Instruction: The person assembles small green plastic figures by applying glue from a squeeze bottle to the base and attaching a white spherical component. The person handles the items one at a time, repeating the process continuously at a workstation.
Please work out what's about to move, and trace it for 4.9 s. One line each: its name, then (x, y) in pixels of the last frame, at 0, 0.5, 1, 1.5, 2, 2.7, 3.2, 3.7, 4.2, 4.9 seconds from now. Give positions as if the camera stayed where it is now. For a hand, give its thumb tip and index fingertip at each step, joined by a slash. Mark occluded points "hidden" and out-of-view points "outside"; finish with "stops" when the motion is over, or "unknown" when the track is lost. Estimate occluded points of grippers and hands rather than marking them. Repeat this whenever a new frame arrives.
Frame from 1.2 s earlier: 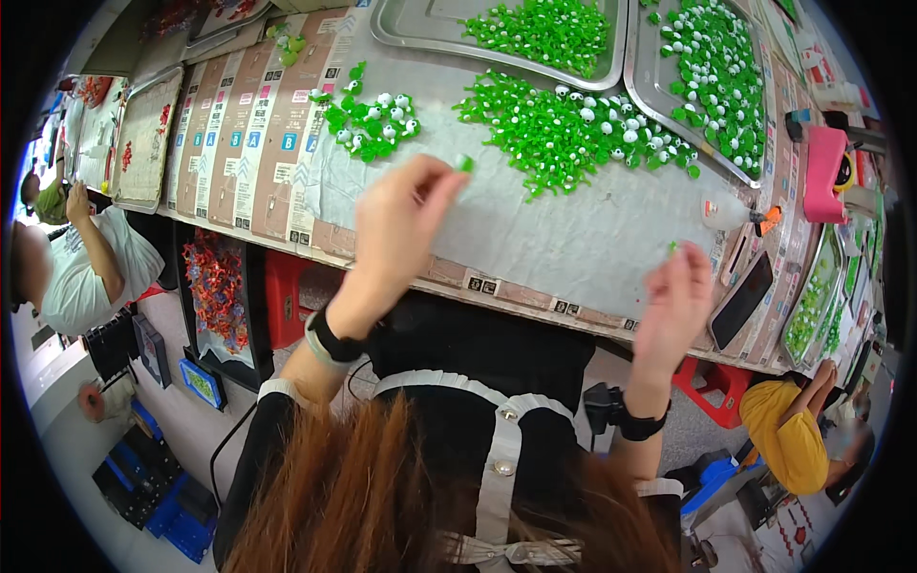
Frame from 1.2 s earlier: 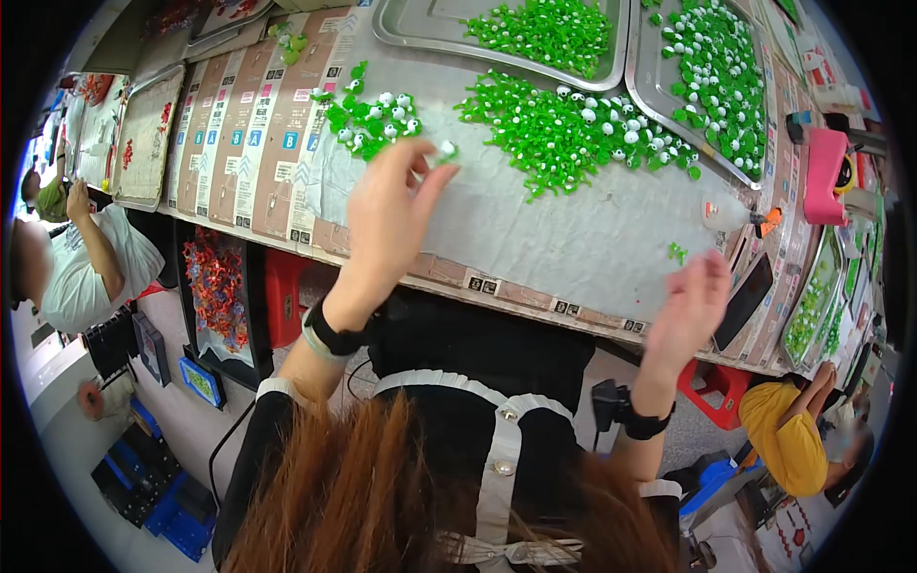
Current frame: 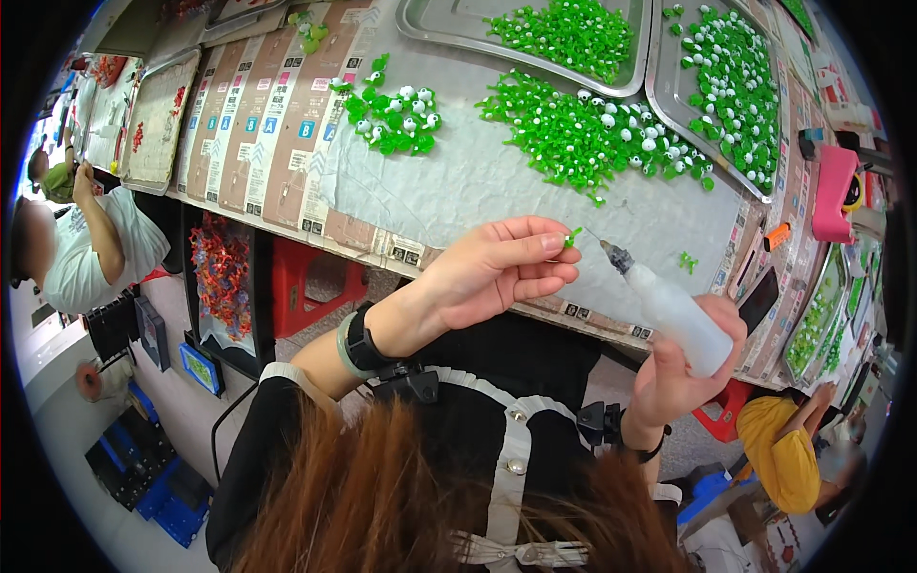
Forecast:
translucent glue squeeze bottle: (673, 315) (662, 312) (664, 324) (665, 324) (763, 249) (744, 235) stops
green plastic figure body: (572, 239) (572, 240) (568, 240) (567, 243) (551, 232) (550, 224) (583, 259) (582, 278) (587, 296) (586, 285)
white and green round figure head: hidden hidden hidden hidden hidden (653, 176) (604, 264) (590, 278) (594, 293) (591, 273)
left hand: (548, 236)/(563, 234) (544, 238)/(564, 233) (547, 242)/(554, 227) (546, 243)/(554, 230) (538, 230)/(548, 217) (536, 223)/(548, 217) (561, 261)/(570, 247) (565, 282)/(569, 269) (566, 295)/(584, 280) (577, 276)/(584, 274)
right hand: (647, 341)/(708, 312) (637, 334)/(693, 313) (649, 348)/(695, 324) (646, 344)/(696, 321) (754, 251)/(771, 249) (653, 185)/(658, 168) (615, 275)/(614, 247) (598, 292)/(602, 278) (601, 302)/(613, 290) (605, 271)/(602, 273)

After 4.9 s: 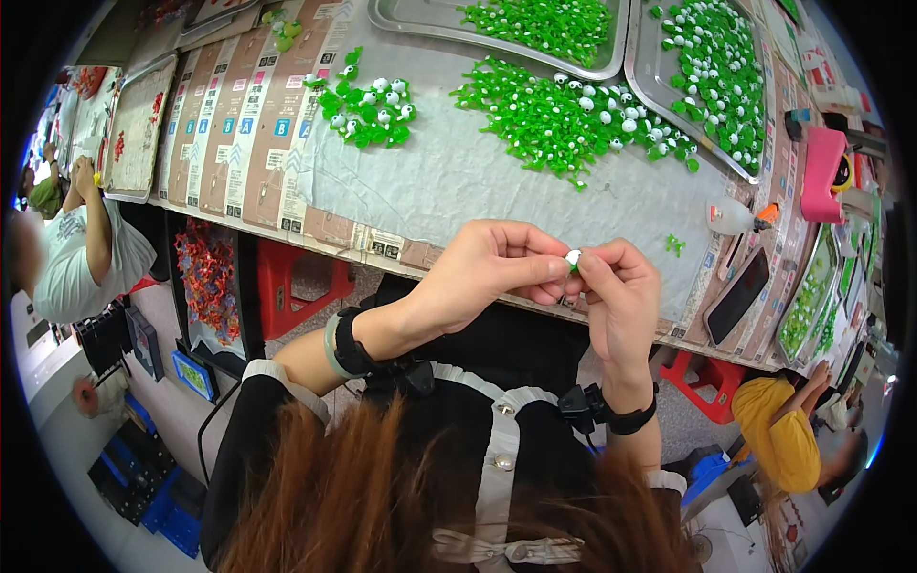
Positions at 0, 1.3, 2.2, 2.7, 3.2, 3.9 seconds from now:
translucent glue squeeze bottle: (731, 216) (731, 216) (736, 216) (664, 249) (654, 286) (634, 298)
green plastic figure body: (570, 271) (583, 259) (420, 161) stops
white and green round figure head: (575, 258) (584, 252) (415, 152) stops
left hand: (559, 261)/(567, 259) (562, 273)/(576, 259) (576, 193)/(579, 187) (513, 205)/(529, 199) (513, 216)/(531, 214) (516, 222)/(533, 227)
right hand: (588, 256)/(586, 258) (599, 270)/(607, 250) (723, 208)/(745, 197) (647, 264)/(658, 224) (626, 304)/(682, 279) (608, 324)/(668, 296)

